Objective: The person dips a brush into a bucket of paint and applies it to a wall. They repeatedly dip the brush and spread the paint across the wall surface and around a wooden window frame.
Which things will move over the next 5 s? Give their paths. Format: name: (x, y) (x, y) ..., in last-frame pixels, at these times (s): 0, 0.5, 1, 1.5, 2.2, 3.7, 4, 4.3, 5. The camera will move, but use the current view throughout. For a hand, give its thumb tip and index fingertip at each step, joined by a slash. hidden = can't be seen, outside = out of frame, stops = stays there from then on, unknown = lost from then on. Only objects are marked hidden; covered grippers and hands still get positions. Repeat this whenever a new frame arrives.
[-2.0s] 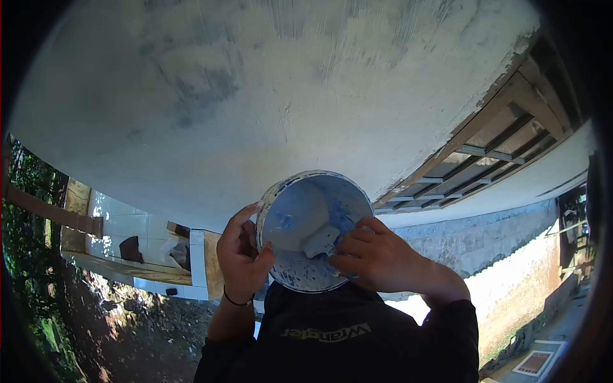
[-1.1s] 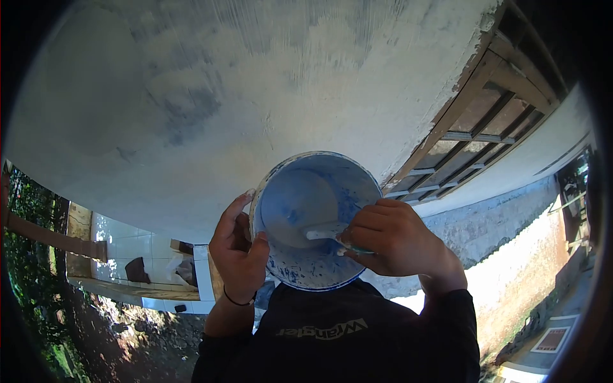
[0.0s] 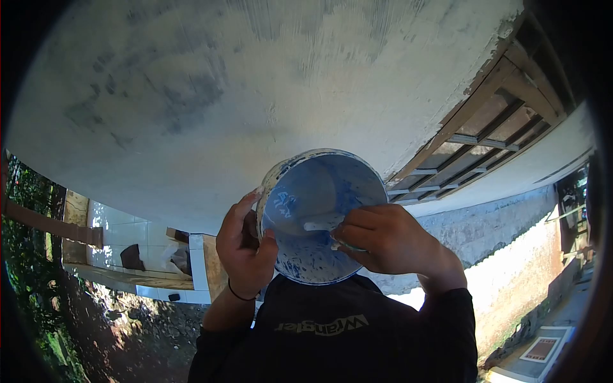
blue paint bucket: (321, 216) (312, 214) (315, 221) (316, 230) (312, 231) (298, 199) (278, 225) (267, 229) (284, 234)
wide paintbrush with teal handle: (333, 227) (341, 211) (341, 222) (350, 235) (325, 229) (454, 94) (390, 69) (354, 129) (453, 22)
left hand: (267, 232)/(253, 192) (263, 228)/(251, 193) (273, 229)/(261, 200) (276, 238)/(267, 213) (281, 244)/(271, 218) (243, 214)/(230, 186) (232, 241)/(219, 216) (224, 248)/(210, 225) (242, 246)/(232, 220)
right hand: (347, 248)/(344, 237) (372, 204)/(374, 198) (367, 201)/(366, 210) (378, 235)/(382, 220) (347, 245)/(346, 235) (449, 152)/(443, 155) (400, 120)/(370, 126) (358, 169)/(343, 175) (481, 97)/(433, 110)

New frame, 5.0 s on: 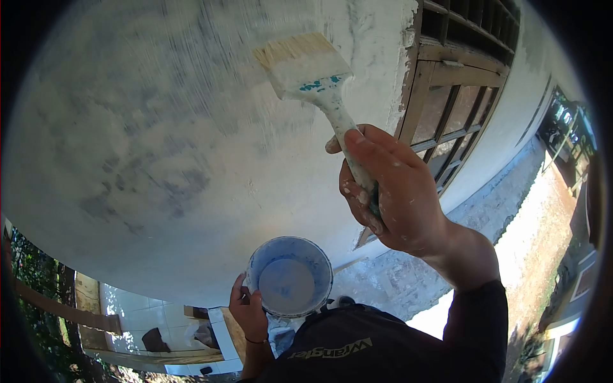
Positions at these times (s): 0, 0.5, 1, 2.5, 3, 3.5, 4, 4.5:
blue paint bucket: (289, 277) (289, 282) (296, 281) (323, 282) (319, 280) (308, 283) stops
wide paintbrush with teal handle: (327, 97) (327, 226) (345, 84) (375, 188) (420, 8) (365, 212) (401, 41) (349, 216)
left hand: (257, 294)/(245, 275) (258, 297)/(245, 279) (263, 296)/(252, 277) (273, 290)/(265, 259) (270, 287)/(261, 259) (261, 290)/(251, 262) stops
right hand: (358, 134)/(333, 157) (337, 241)/(332, 249) (383, 123)/(356, 150) (389, 203)/(380, 214) (455, 31)/(434, 62) (376, 226)/(368, 236) (431, 70)/(408, 91) (361, 230)/(354, 239)

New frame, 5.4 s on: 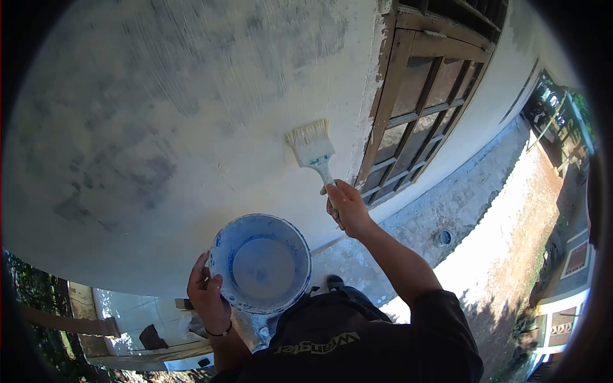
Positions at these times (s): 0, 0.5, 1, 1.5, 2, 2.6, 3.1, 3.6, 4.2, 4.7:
blue paint bucket: (261, 263) (264, 268) (261, 266) (264, 266) (265, 270) (259, 271) (265, 268) (285, 247) (289, 231) (252, 244)
wide paintbrush with teal handle: (320, 164) (327, 117) (306, 211) (306, 143) (308, 206) (304, 178) (340, 204) (297, 258) (314, 221) (319, 178)
left hand: (220, 276)/(207, 252) (220, 279)/(208, 251) (222, 279)/(209, 256) (224, 280)/(211, 256) (226, 284)/(213, 259) (221, 285)/(209, 261) (223, 277)/(213, 252) (246, 263)/(234, 226) (251, 247)/(236, 219) (221, 265)/(205, 247)
right hand: (330, 186)/(324, 195) (355, 130)/(346, 149) (312, 227)/(310, 235) (326, 166)/(318, 184) (316, 225)/(312, 235) (313, 201)/(307, 210) (363, 229)/(360, 228) (334, 264)/(332, 256) (352, 223)/(358, 211) (332, 202)/(326, 207)

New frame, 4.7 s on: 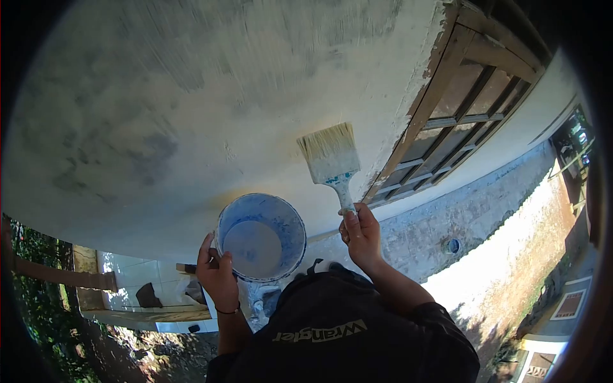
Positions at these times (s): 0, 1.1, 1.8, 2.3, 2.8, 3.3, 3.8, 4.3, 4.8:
blue paint bucket: (261, 237) (267, 246) (277, 244) (292, 241) (316, 245) (311, 246) (288, 250) (260, 257) (257, 257)
wide paintbrush with teal handle: (340, 183) (338, 193) (325, 189) (351, 225) (319, 258) (312, 269) (294, 273) (267, 278) (264, 259)
left hand: (227, 255)/(213, 235) (229, 262)/(218, 240) (237, 257)/(226, 232) (249, 250)/(237, 224) (279, 258)/(266, 229) (272, 260)/(259, 228) (253, 261)/(239, 233) (230, 265)/(219, 239) (226, 264)/(212, 235)
right hand: (349, 211)/(342, 214) (342, 214)/(334, 219) (334, 211)/(327, 215) (381, 243)/(383, 229) (347, 267)/(349, 261) (321, 283)/(310, 266) (304, 284)/(294, 273) (279, 287)/(267, 279) (269, 261)/(265, 244)

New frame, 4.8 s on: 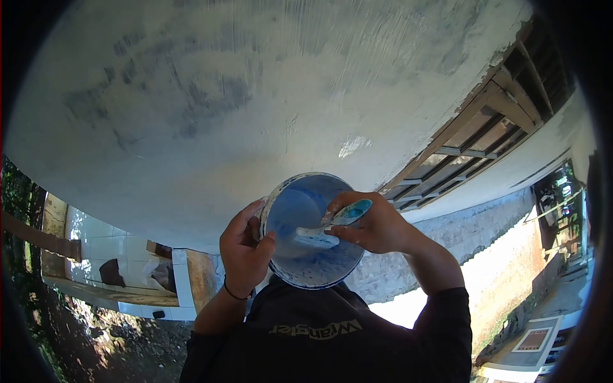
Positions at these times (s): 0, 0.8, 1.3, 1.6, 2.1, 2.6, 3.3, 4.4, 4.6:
blue paint bucket: (312, 230) (350, 223) (374, 213) (387, 207) (398, 196) (403, 194) (409, 195) (399, 212) (396, 212)
wide paintbrush with teal handle: (325, 231) (357, 227) (366, 230) (383, 222) (422, 199) (434, 197) (530, 89) (534, 84) hidden
left hand: (272, 234)/(264, 201) (315, 231)/(303, 204) (343, 220)/(332, 194) (358, 211)/(347, 186) (369, 199)/(359, 173) (377, 199)/(367, 172) (377, 200)/(367, 173) (369, 222)/(357, 197) (365, 223)/(353, 198)
right hand: (330, 233)/(328, 216) (363, 235)/(355, 222) (373, 235)/(367, 225) (389, 228)/(382, 216) (425, 203)/(421, 191) (438, 204)/(434, 192) (546, 100)/(550, 89) (536, 89)/(544, 84) unknown

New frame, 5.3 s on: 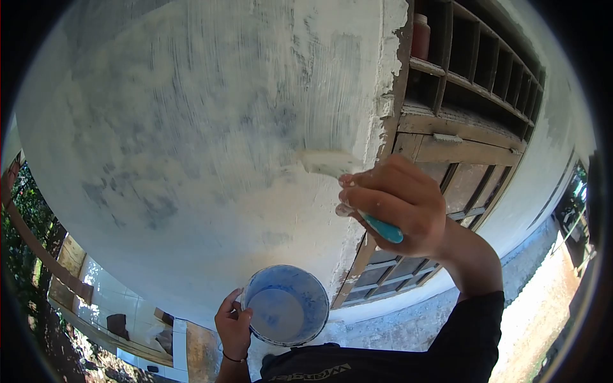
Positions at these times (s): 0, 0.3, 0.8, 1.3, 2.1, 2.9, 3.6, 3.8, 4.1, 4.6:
blue paint bucket: (285, 305) (282, 306) (268, 311) (257, 311) (249, 312) (271, 308) (278, 303) stops
wide paintbrush with teal handle: (342, 173) outside (292, 221) outside (275, 191) (327, 236) (344, 247) (352, 228) (383, 122) (340, 256)
left hand: (249, 311)/(241, 291) (244, 313)/(235, 293) (231, 312)/(224, 291) (222, 312)/(216, 291) (213, 310)/(209, 288) (236, 303)/(234, 283) (243, 299)/(241, 278) (245, 297)/(244, 275) stops
right hand: (351, 208)/(355, 200) outside (296, 256)/(294, 258) outside (281, 231)/(274, 221) (325, 268)/(323, 267) (339, 281)/(342, 278) (349, 264)/(352, 257) (381, 171)/(393, 156) (335, 284)/(341, 278)

